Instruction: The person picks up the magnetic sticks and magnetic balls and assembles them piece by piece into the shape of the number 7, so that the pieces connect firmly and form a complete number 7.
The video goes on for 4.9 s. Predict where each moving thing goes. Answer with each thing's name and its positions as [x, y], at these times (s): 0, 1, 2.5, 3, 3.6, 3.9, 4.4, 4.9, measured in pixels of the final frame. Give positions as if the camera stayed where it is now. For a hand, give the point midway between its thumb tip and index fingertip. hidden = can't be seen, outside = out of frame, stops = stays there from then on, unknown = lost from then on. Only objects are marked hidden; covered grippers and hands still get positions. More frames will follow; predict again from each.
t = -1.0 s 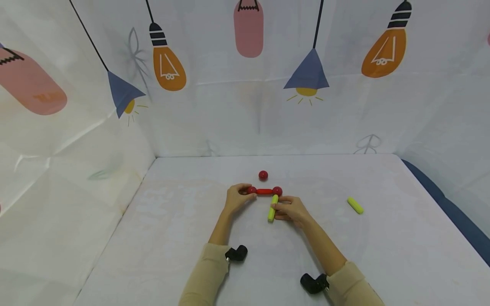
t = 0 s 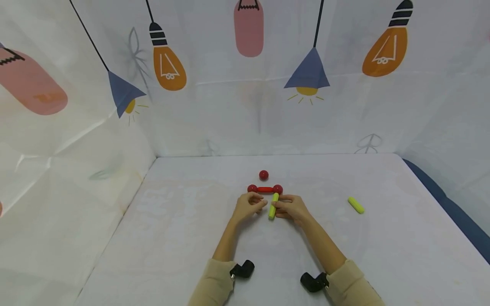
yellow magnetic stick: [356, 205] [356, 205] [354, 203] [348, 208] [319, 211] [306, 215] [288, 221] [274, 227]
left hand: [265, 201] [276, 206] stops
right hand: [277, 202] [291, 202] [357, 202] [352, 206] [325, 210] [310, 214] [290, 220] [276, 226]

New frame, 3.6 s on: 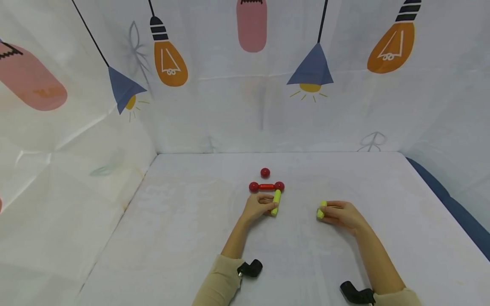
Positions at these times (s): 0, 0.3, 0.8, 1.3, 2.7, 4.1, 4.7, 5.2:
yellow magnetic stick: [322, 210] [308, 214] [289, 220] [276, 225] [271, 224] stops
left hand: [277, 204] [277, 203] [277, 204] [277, 204] [276, 204] [262, 172] [267, 172] [266, 173]
right hand: [327, 209] [312, 213] [292, 219] [278, 224] [272, 220] stops

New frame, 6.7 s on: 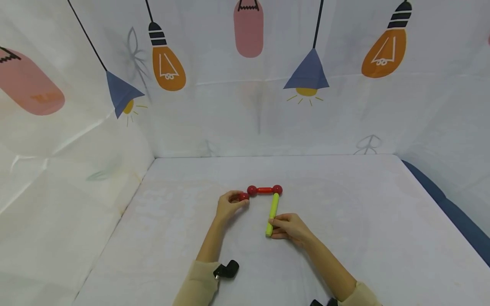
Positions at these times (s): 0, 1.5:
red magnetic ball: [243, 198] [261, 239]
left hand: [246, 199] [265, 243]

